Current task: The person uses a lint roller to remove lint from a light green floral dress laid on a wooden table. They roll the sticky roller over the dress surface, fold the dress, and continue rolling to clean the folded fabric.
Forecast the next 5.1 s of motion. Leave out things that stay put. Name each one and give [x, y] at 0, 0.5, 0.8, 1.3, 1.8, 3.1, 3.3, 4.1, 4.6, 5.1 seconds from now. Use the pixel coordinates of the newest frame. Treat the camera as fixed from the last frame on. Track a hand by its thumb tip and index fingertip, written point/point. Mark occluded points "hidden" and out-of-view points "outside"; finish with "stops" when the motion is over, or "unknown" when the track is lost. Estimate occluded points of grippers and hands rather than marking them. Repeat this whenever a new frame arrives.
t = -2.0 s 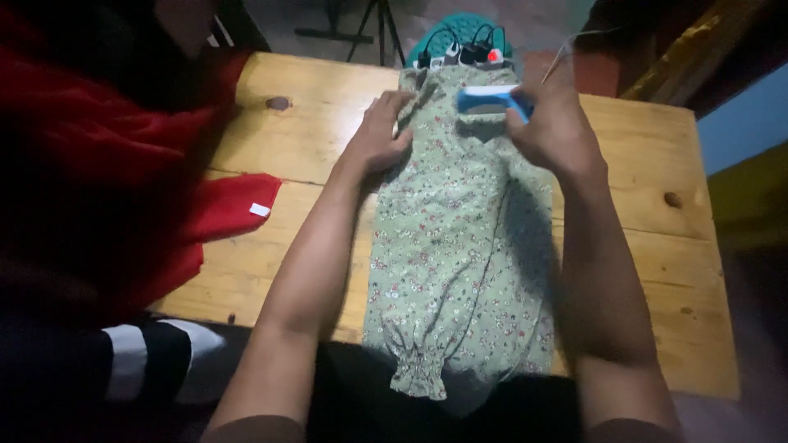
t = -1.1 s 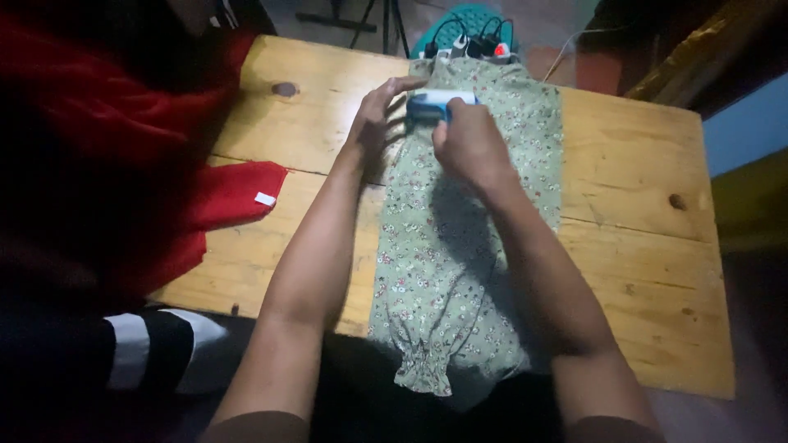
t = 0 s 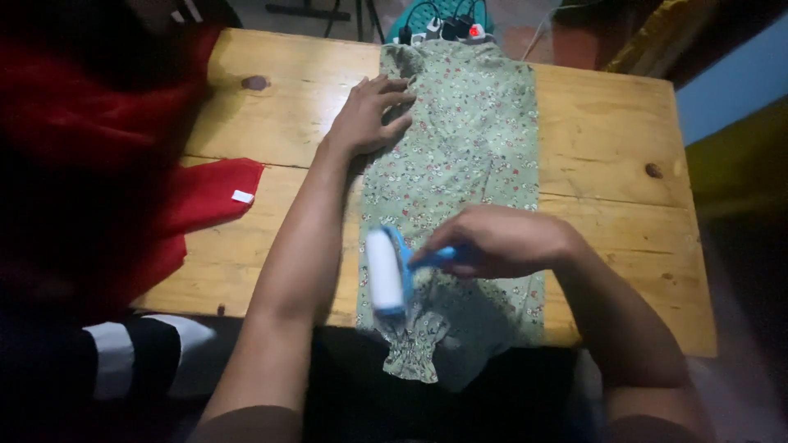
blue and white lint roller: [404, 265] [573, 117] [598, 132] [613, 138] stops
light green floral dress: [451, 197] [451, 197] [451, 197] [451, 197] [451, 197] [463, 137] [462, 141] [457, 152] [452, 153] [457, 148]
left hand: [411, 119]/[416, 96] [410, 119]/[417, 97] [410, 120]/[416, 97] [411, 117]/[417, 95] [411, 117]/[417, 96] [412, 84]/[413, 99] [421, 150]/[418, 144] [402, 130]/[389, 139] [388, 105]/[390, 77] [399, 112]/[392, 74]
right hand: [446, 269]/[407, 262] [593, 152]/[592, 122] [601, 160]/[612, 148] [454, 283]/[430, 260] [512, 324]/[430, 294] [483, 148]/[491, 160] [513, 135]/[505, 139] [520, 145]/[523, 135] [501, 112]/[493, 88] [512, 137]/[538, 108]

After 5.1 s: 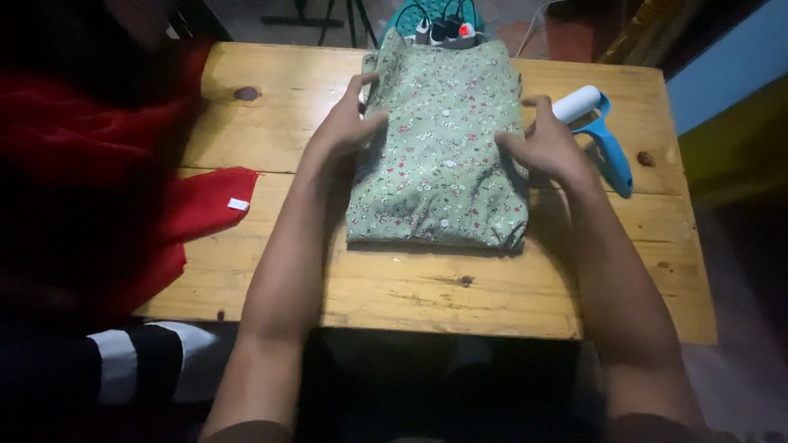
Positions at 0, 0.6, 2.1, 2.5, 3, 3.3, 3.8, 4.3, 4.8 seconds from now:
blue and white lint roller: [589, 123] [589, 123] [589, 123] [589, 123] [589, 123] [589, 123] [579, 112] [467, 112] [462, 105]
left hand: [385, 116]/[377, 78] [382, 148]/[384, 136] [411, 120]/[391, 97] [422, 100]/[395, 65] [421, 99]/[392, 65] [419, 96]/[396, 66] [463, 123]/[439, 72] [450, 157]/[433, 117] [452, 162]/[441, 131]
right hand: [497, 134]/[522, 104] [506, 154]/[518, 136] [446, 132]/[470, 110] [460, 97]/[475, 69] [457, 100]/[479, 73] [543, 88]/[549, 66] [585, 123]/[589, 139] [471, 120]/[479, 113] [478, 118]/[482, 109]

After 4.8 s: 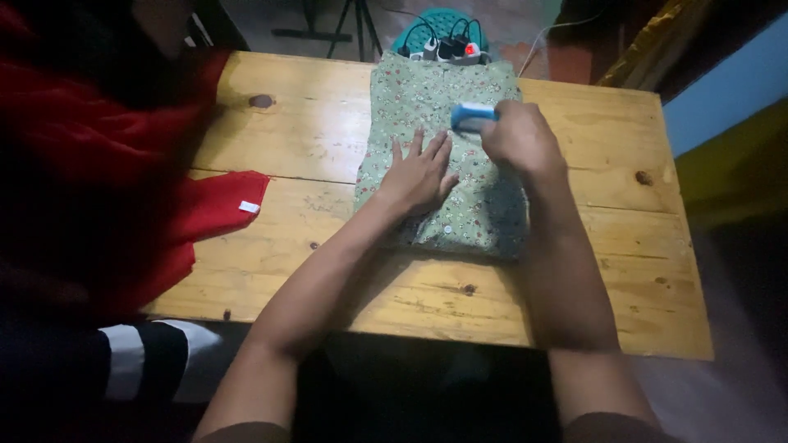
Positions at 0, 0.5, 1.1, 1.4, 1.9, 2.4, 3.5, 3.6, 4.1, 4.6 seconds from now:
blue and white lint roller: [478, 118] [474, 123] [435, 92] [400, 77] [379, 63] [374, 74] [360, 150] [362, 164] [367, 202] [386, 212]
left hand: [460, 173]/[450, 143] [459, 175]/[450, 145] [459, 177]/[448, 142] [438, 190]/[437, 177] [436, 187]/[430, 201] [437, 187]/[439, 191] [371, 150]/[361, 131] [373, 150]/[364, 132] [370, 126]/[361, 107] [383, 151]/[369, 120]
right hand: [487, 132]/[490, 124] [487, 135]/[491, 126] [467, 118]/[467, 103] [424, 96]/[428, 86] [407, 83]/[409, 70] [397, 90]/[402, 79] [395, 165]/[407, 165] [391, 178]/[405, 177] [398, 226]/[409, 218] [442, 218]/[423, 202]

